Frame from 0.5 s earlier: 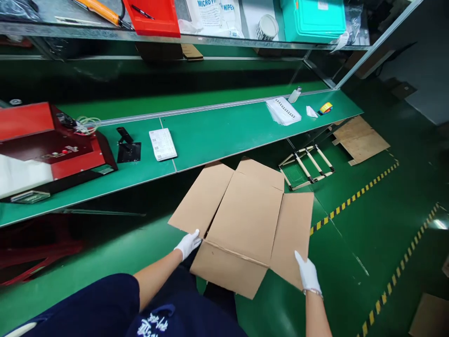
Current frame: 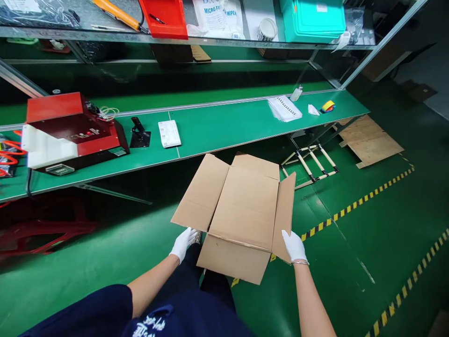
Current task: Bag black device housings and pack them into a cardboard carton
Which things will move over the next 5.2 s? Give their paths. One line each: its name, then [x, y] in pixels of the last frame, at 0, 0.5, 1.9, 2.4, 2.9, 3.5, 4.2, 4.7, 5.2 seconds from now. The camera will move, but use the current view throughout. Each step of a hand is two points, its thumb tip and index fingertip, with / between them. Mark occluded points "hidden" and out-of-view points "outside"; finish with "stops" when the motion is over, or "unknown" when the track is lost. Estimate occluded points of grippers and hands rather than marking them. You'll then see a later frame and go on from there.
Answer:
brown cardboard carton: [242, 213] [243, 215] [248, 216] [249, 206] [248, 206] [249, 205] [252, 205] [257, 206] [254, 216]
left hand: [191, 227]/[196, 226] [196, 230]/[195, 228] [216, 233]/[216, 225] [217, 220]/[215, 220] [228, 233]/[232, 217] [226, 229]/[231, 215] stops
right hand: [285, 231]/[283, 233] [284, 229]/[283, 231] [272, 265]/[265, 267] [288, 245]/[273, 243] [267, 224]/[265, 219] [253, 176]/[252, 174] [283, 164]/[274, 169] [281, 168]/[277, 170] unknown

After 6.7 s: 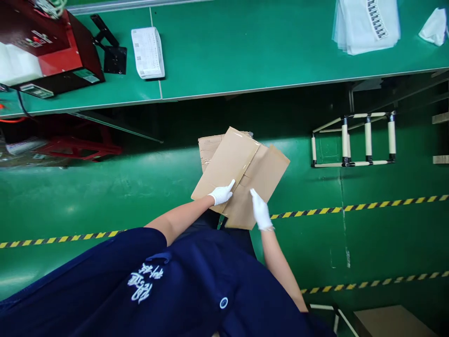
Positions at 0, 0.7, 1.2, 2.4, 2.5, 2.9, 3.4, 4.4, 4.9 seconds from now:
pair of white gloves: hidden hidden hidden [68, 104] [81, 106] [133, 100] [145, 65] stops
left hand: [230, 195]/[232, 185] [206, 204]/[216, 192] [6, 244]/[39, 212] outside outside/[13, 68] [84, 54]/[104, 75] [80, 21]/[102, 37] [240, 249]/[239, 248] [302, 240]/[303, 239]
right hand: [258, 198]/[251, 193] [208, 191]/[211, 190] unknown

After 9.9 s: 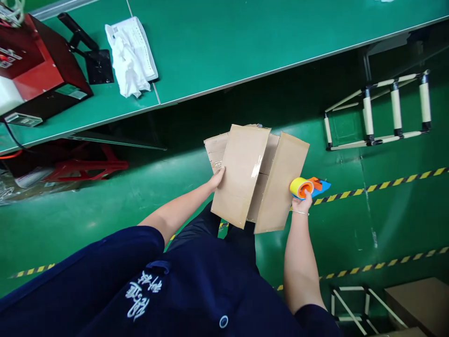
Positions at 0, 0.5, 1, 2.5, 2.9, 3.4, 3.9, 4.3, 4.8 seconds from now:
brown cardboard carton: [259, 178] [251, 178] [241, 180] [251, 175] [251, 179] stops
blue and orange tape dispenser: [309, 188] [280, 170] [285, 168] [277, 176] [261, 181] [255, 183] [251, 176] [244, 161] [247, 161]
right hand: [304, 189]/[305, 185] [276, 173]/[279, 171] [279, 172]/[279, 167] [272, 180]/[272, 176] [257, 190]/[269, 179] [250, 191]/[264, 182] [250, 189]/[254, 178] [242, 173]/[246, 159] [245, 172]/[249, 159]

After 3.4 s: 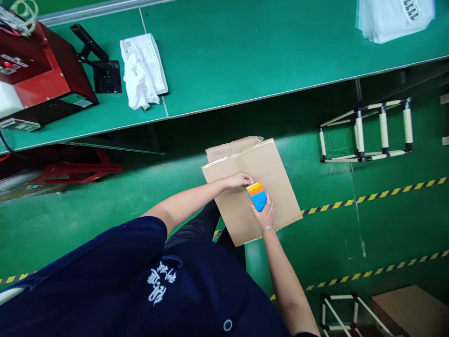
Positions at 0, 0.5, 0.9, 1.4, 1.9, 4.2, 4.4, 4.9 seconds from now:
blue and orange tape dispenser: [257, 196] [254, 189] [247, 175] [250, 174] [248, 174] [277, 258] [274, 267] [264, 267]
left hand: [257, 185]/[252, 187] [243, 164]/[242, 163] [229, 132]/[224, 129] unknown
right hand: [252, 203]/[265, 195] [252, 202]/[256, 190] [245, 185]/[249, 172] [248, 184]/[251, 172] [246, 181]/[251, 169] [272, 265]/[278, 256] [267, 276]/[274, 268] [253, 271]/[266, 268]

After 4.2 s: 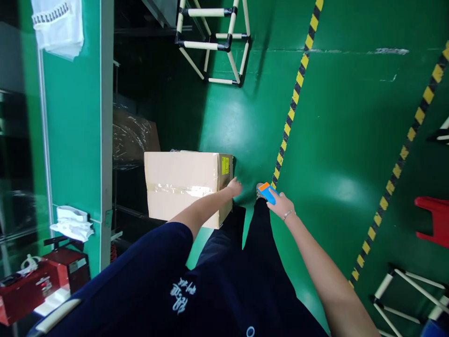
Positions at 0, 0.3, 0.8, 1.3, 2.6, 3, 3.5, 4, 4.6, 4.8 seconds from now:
blue and orange tape dispenser: [267, 193] [257, 205] [225, 221] [224, 209] [221, 241] [231, 275] [174, 254] [145, 208] [146, 260] [153, 243]
left hand: [250, 189]/[249, 189] [251, 184]/[253, 193] [222, 173]/[219, 177] unknown
right hand: [267, 203]/[269, 190] [255, 219]/[260, 205] [218, 234]/[229, 219] [218, 217]/[229, 205] [223, 235]/[229, 230] [220, 284]/[237, 272] [166, 265]/[177, 251] [138, 217]/[149, 205] [137, 266]/[151, 254] [145, 253]/[158, 241]

